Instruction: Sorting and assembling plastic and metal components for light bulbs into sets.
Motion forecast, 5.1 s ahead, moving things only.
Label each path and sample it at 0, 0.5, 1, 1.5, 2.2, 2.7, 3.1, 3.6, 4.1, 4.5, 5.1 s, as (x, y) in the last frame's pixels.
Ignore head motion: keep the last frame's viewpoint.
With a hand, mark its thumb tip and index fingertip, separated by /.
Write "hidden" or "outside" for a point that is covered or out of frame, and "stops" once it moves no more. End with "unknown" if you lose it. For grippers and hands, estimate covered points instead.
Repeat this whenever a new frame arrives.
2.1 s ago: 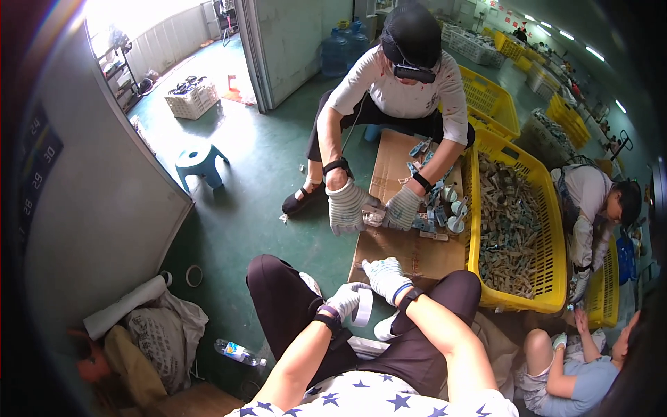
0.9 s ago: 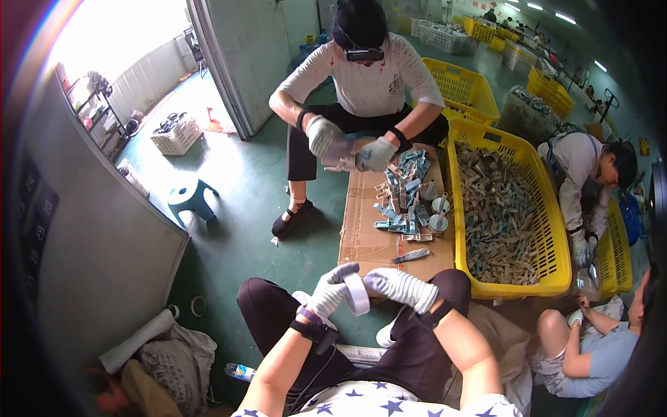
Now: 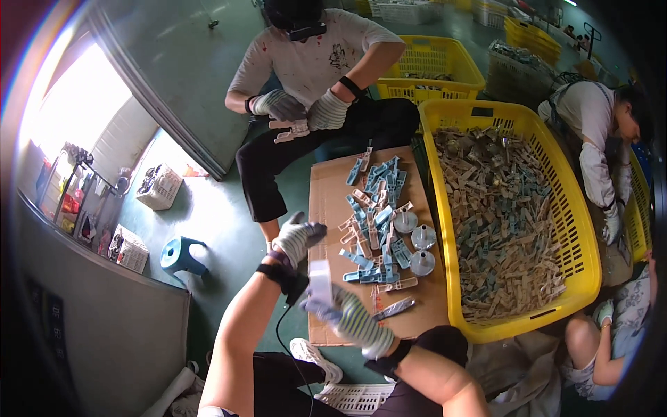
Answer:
roll of tape: (320, 285) (332, 292) (327, 299) (320, 301) (323, 300) (323, 300) (323, 301) (323, 289) (323, 356) (324, 372) (333, 362)
left hand: (319, 224)/(306, 212) (323, 190)/(314, 192) (313, 197)/(311, 197) (312, 205)/(308, 205) (311, 197)/(307, 201) (304, 219)/(296, 208) (305, 214)/(296, 207) (283, 209)/(266, 207) (314, 342)/(306, 315) (317, 350)/(326, 331) (338, 352)/(349, 346)
right hand: (316, 309)/(311, 299) (326, 316)/(321, 298) (320, 324)/(316, 307) (320, 323)/(316, 306) (320, 324)/(315, 307) (319, 326)/(314, 310) (319, 325)/(315, 308) (315, 316)/(309, 307) (317, 363)/(315, 360) (320, 376)/(317, 372) (327, 366)/(323, 366)

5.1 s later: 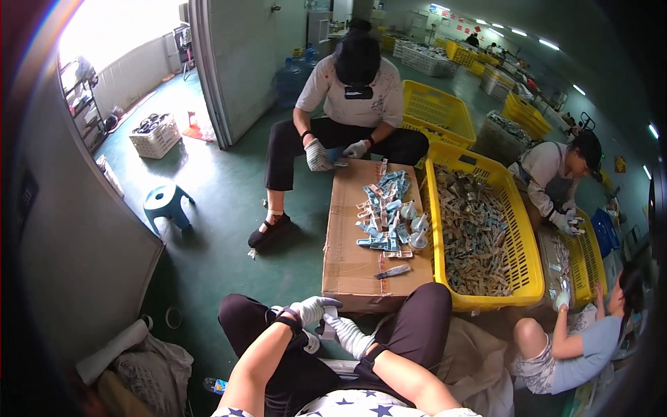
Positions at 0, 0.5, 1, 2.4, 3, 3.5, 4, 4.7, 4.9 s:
roll of tape: (329, 318) (332, 318) (330, 321) (316, 330) (324, 324) stops
right hand: (327, 318)/(321, 320) (328, 336)/(330, 322) (337, 341)/(339, 329) (332, 336)/(326, 334) stops

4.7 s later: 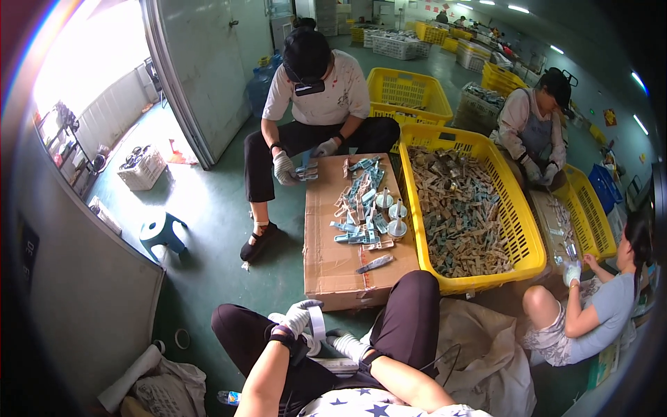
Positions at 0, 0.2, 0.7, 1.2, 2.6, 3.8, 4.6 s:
roll of tape: (316, 323) (315, 325) (310, 323) (294, 324) (310, 325) (315, 330) (320, 324)
large woven sack: (483, 354) (483, 354) (483, 354) (466, 371) (484, 354) hidden (488, 384)
metal lamp socket with stem: hidden hidden hidden hidden hidden (388, 175) (419, 181)
left hand: (317, 314)/(323, 305) (317, 313)/(323, 306) (313, 308)/(316, 304) (299, 306)/(303, 306) (311, 309)/(309, 309) (320, 319)/(320, 315) (312, 311)/(316, 308)
right hand: (326, 340)/(324, 338) (326, 341)/(324, 338) (463, 305)/(466, 292) (443, 365)/(448, 365) (449, 361)/(451, 357) (399, 171)/(404, 161) (460, 362)/(461, 360)

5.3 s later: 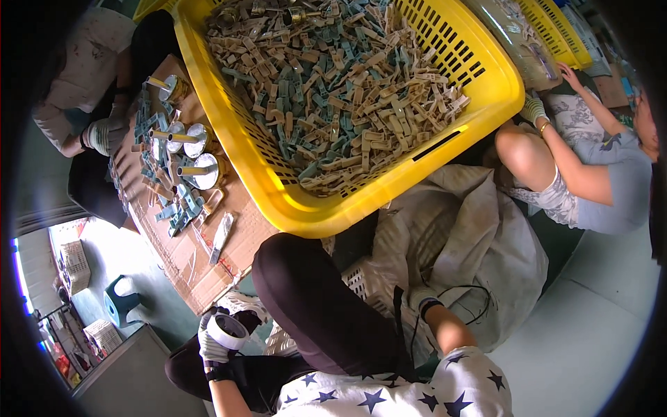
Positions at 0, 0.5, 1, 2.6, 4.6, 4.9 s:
roll of tape: (227, 330) (226, 330) (226, 332) (240, 320) (243, 335) (246, 328)
large woven sack: (464, 255) (477, 257) (479, 260) outside stops
metal lamp socket with stem: hidden hidden hidden hidden (72, 251) (64, 281)
metal lamp socket with stem: hidden hidden hidden hidden (145, 135) (118, 138)
left hand: (209, 313)/(218, 314) (209, 311)/(216, 316) (209, 315)/(215, 315) (213, 309)/(219, 312) (240, 326)/(235, 315) (240, 320)/(236, 309)
right hand: (413, 294)/(416, 294) (463, 292)/(467, 291) (468, 287)/(472, 286) (423, 246)/(431, 235) (133, 103)/(149, 94) (97, 99)/(122, 83)

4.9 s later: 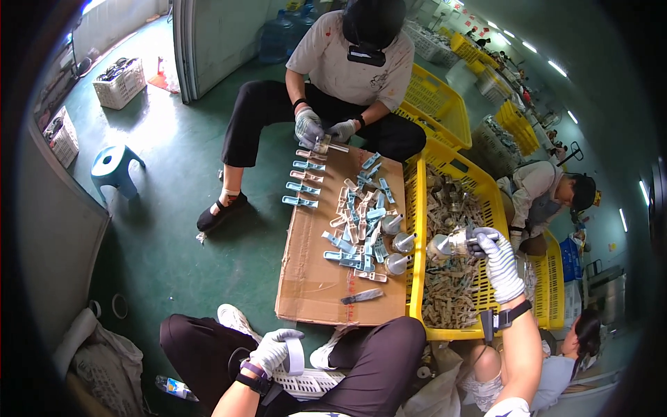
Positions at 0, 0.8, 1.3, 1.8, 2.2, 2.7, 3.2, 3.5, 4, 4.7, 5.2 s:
metal lamp socket with stem: (441, 247) (474, 406) (477, 232) (412, 165) (401, 181) (403, 177) (403, 177) (403, 177) (403, 177) (403, 178) (448, 214)
metal lamp socket with stem: (462, 242) (497, 406) (511, 245) (427, 170) (410, 193) (410, 200) (398, 207) (404, 204) stops
right hand: (485, 235)/(479, 234) (521, 401)/(521, 398) (541, 234)/(532, 231) (436, 169)/(434, 165) (415, 189)/(415, 188) (414, 192)/(414, 190) (406, 202)/(416, 187) (407, 201)/(414, 189) (415, 195)/(423, 187) (411, 180)/(412, 176) (462, 220)/(459, 219)

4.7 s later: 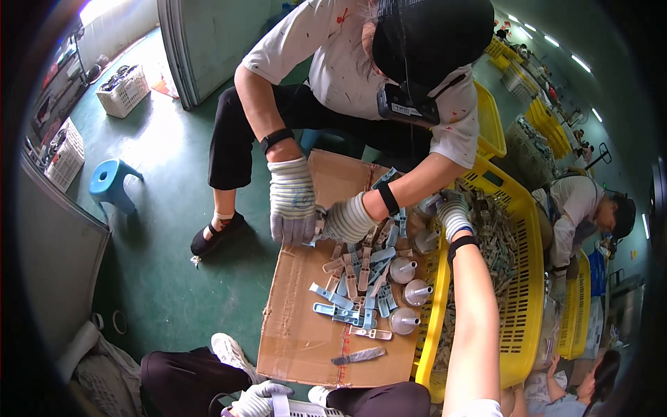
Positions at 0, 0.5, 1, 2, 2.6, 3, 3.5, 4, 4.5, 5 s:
metal lamp socket with stem: (428, 205) (482, 287) outside outside outside outside outside outside (410, 411) hidden
left hand: (281, 400)/(290, 394) (288, 396)/(296, 389) (295, 397)/(299, 388) (296, 401)/(299, 387) (285, 397)/(288, 386) (285, 400)/(289, 387) (281, 391)/(284, 385) (282, 391)/(284, 385) (285, 395)/(286, 388) (283, 385)/(285, 378)
right hand: (440, 203)/(442, 196) (499, 272)/(495, 270) (382, 389)/(381, 381) (301, 412)/(293, 407) (351, 412)/outside outside outside outside (440, 348)/(433, 354) (371, 347)/(369, 342)

